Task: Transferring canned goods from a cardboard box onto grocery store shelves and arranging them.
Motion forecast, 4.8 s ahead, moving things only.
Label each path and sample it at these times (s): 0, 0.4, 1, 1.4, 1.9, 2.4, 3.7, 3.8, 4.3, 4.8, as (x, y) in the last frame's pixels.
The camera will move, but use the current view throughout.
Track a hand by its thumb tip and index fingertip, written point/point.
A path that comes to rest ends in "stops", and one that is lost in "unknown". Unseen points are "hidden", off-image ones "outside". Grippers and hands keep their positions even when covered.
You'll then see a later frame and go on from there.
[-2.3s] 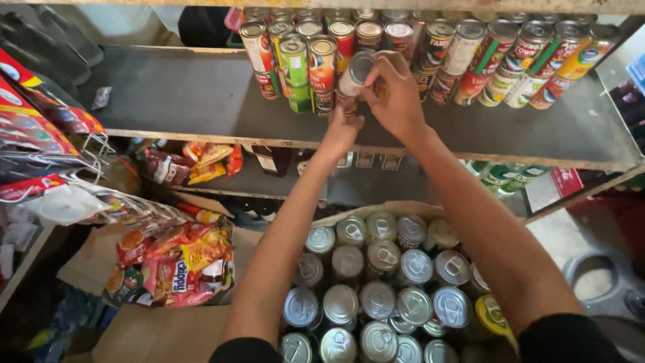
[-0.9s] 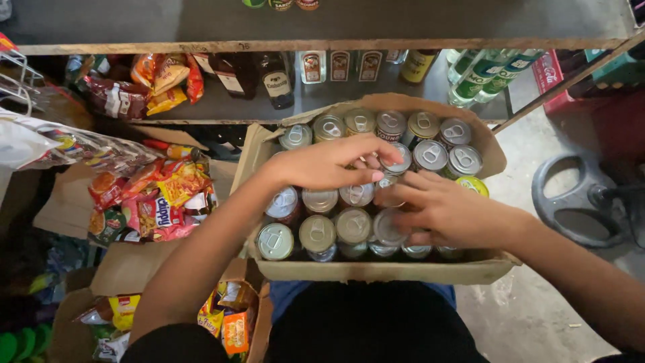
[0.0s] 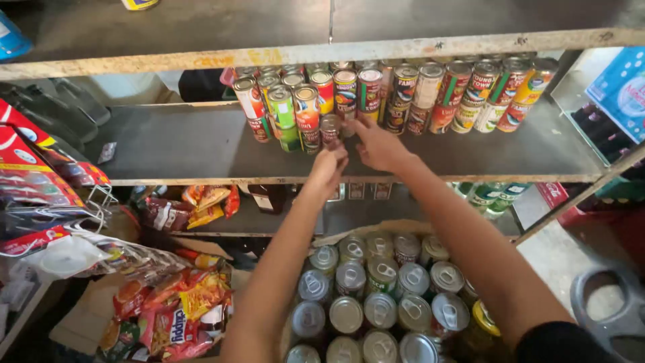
red can with silver pull-tab lid: (331, 131) (341, 140) (403, 219) (465, 347) (458, 359) (445, 354) stops
orange-red can with gold lid: (306, 109) (306, 109) (306, 109) (306, 109) (306, 109) (306, 109) (402, 214) (442, 268) outside outside
left hand: (345, 151)/(344, 141) (338, 152)/(339, 147) (374, 215)/(388, 197) (407, 319)/(429, 308) outside/(410, 357) (360, 265)/(368, 243) (377, 195)/(398, 187) (411, 242)/(430, 233) outside/(474, 361) outside/(465, 335)
right hand: (358, 148)/(346, 123) (347, 152)/(354, 144) (408, 226)/(390, 186) outside/(435, 330) outside/(427, 362) (376, 243)/(363, 235) (428, 228)/(394, 174) (476, 282)/(428, 234) outside/(500, 330) outside/(473, 337)

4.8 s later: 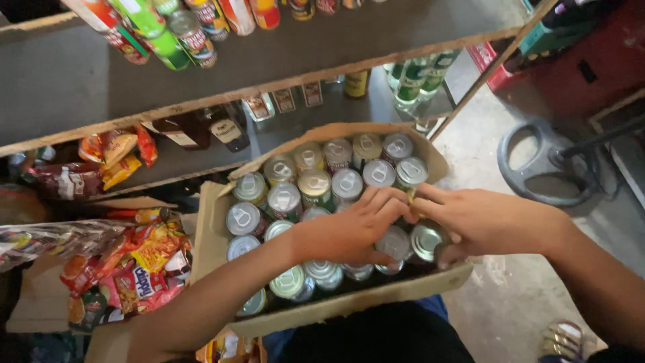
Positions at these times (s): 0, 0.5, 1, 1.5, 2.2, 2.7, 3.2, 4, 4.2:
green Young's Town sardine can: (192, 40) (192, 40) (182, 35) (194, 41) (249, 182) (245, 166) (236, 185) stops
light green Fresca sardine can: (141, 16) (141, 16) (141, 16) (141, 16) (141, 16) (141, 16) (141, 16) (141, 16) (178, 23)
green 555 sardine can: (169, 49) (169, 49) (169, 49) (169, 49) (169, 49) (169, 49) (169, 49) (181, 54) (196, 64)
left hand: (391, 268)/(410, 221) (293, 147)/(288, 104) (234, 124)/(212, 82) (229, 123)/(213, 86) (273, 212)/(250, 136) (267, 207)/(249, 129) (206, 76)/(166, 50) (202, 72)/(162, 48) (213, 90)/(191, 64)
right hand: (444, 268)/(418, 220) (299, 127)/(291, 102) (221, 71)/(185, 22) (207, 62)/(220, 43) (261, 161)/(267, 145) (280, 149)/(286, 137) (222, 90)/(211, 68) (208, 83)/(212, 40) (201, 90)/(204, 24)

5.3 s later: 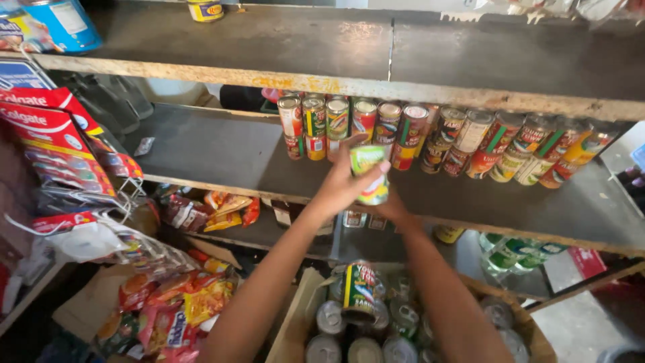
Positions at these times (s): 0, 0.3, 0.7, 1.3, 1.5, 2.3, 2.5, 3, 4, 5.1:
light green Fresca sardine can: (370, 174) (380, 233) (405, 277) (391, 291) (383, 299) stops
green 555 sardine can: (355, 180) (359, 182) (359, 182) (359, 182) (359, 182) (375, 176) (406, 203) (428, 307) (434, 298) (434, 298)
left hand: (384, 164)/(369, 139) (400, 231)/(374, 179) (420, 272)/(393, 207) (381, 301)/(376, 231) (368, 224)/(345, 180) (383, 174)/(367, 166) (406, 197)/(393, 184) (417, 328)/(407, 249) (400, 203)/(388, 173) (382, 191)/(368, 157)
right hand: (359, 193)/(361, 173) (392, 190)/(381, 177) (412, 323)/(401, 235) (403, 338)/(386, 253) (384, 227)/(377, 200) (391, 202)/(393, 165) (400, 245)/(406, 169) (423, 350)/(425, 276) (409, 188)/(417, 163) (395, 169)/(418, 154)

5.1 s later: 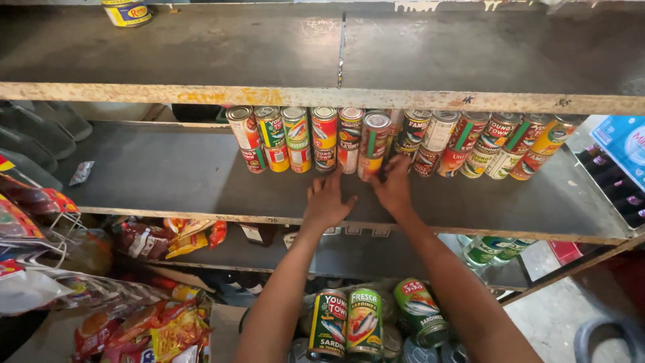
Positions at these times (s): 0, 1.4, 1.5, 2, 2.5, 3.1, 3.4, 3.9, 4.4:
green 555 sardine can: (420, 312) (420, 312) (420, 312) (420, 312) (420, 312) (420, 312) (420, 312) (408, 332) (392, 313)
black Family's sardine can: (350, 127) (340, 141) (340, 140) (350, 166) (351, 168) (358, 168) (456, 250) (472, 348) (439, 351)
orange Uni-Pak squid can: (348, 159) (340, 172) (339, 171) (348, 195) (350, 198) (349, 194) (352, 204) stops
left hand: (356, 200)/(337, 166) (349, 192)/(323, 158) (349, 190)/(323, 160) (364, 204)/(334, 157) (363, 209)/(337, 158) (366, 207)/(332, 159) (347, 212)/(305, 168) outside/(426, 327) outside/(402, 282)
right hand: (366, 175)/(389, 158) (356, 193)/(353, 164) (356, 191)/(353, 165) (366, 192)/(354, 173) (367, 193)/(354, 174) (343, 182)/(357, 143) (443, 228)/(454, 182) (451, 320)/(454, 295) (433, 337)/(420, 301)

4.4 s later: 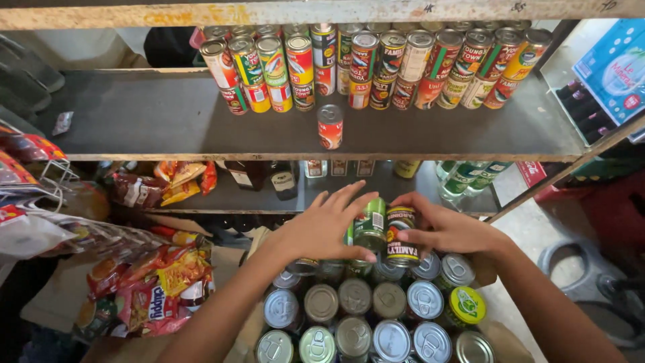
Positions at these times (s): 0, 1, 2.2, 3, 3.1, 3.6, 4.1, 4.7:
orange Uni-Pak squid can: (330, 127) (330, 127) (367, 148) (424, 237) (423, 237) (427, 243) (430, 238) (430, 238)
left hand: (370, 261)/(374, 194) (362, 203)/(359, 161) (367, 134)/(365, 122) (381, 270)/(389, 222) (380, 273)/(393, 219) (379, 285)/(411, 239) (385, 210)/(390, 163) (359, 132)/(340, 96)
right hand: (400, 234)/(392, 211) (388, 189)/(382, 171) (372, 185)/(376, 114) (420, 269)/(418, 207) (420, 270)/(418, 207) (421, 283)/(408, 209) (411, 212)/(401, 157) (366, 88)/(369, 51)

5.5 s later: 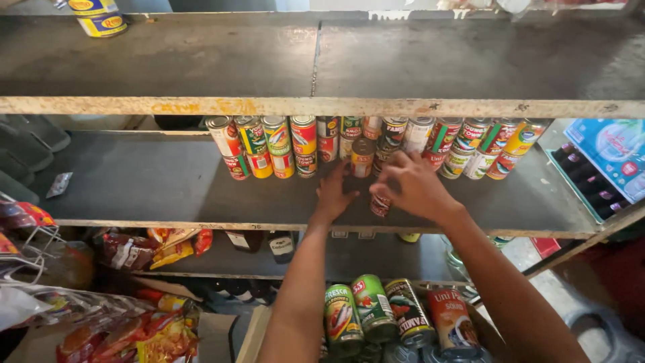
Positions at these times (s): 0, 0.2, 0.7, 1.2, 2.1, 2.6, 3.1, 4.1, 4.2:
orange Uni-Pak squid can: (453, 322) (453, 322) (453, 322) (453, 322) (453, 322) (453, 322) (453, 322) (443, 331) (443, 337)
red sardine can with green stripe: (382, 201) (313, 200) stops
orange and yellow 555 can: (362, 158) (362, 158) (349, 182) (360, 189) (326, 177) (305, 170) stops
black Family's sardine can: (392, 132) (392, 132) (392, 132) (395, 138) (340, 204) (336, 193) stops
black Family's sardine can: (383, 160) (383, 160) (383, 160) (383, 160) (383, 160) (379, 152) (392, 200) (501, 350) (490, 347)
left hand: (358, 196)/(345, 159) (357, 195)/(342, 160) (368, 200)/(340, 168) (348, 171)/(345, 164) (334, 150)/(334, 141) (370, 210)/(377, 193) (394, 232)/(384, 175) outside/(457, 317) outside/(459, 323)
right hand: (374, 191)/(384, 183) (367, 161)/(373, 153) (354, 182)/(354, 183) (395, 152)/(405, 140) (352, 221)/(349, 203) (385, 169)/(395, 145) (408, 209)/(413, 202) outside/(485, 308) outside/(471, 301)

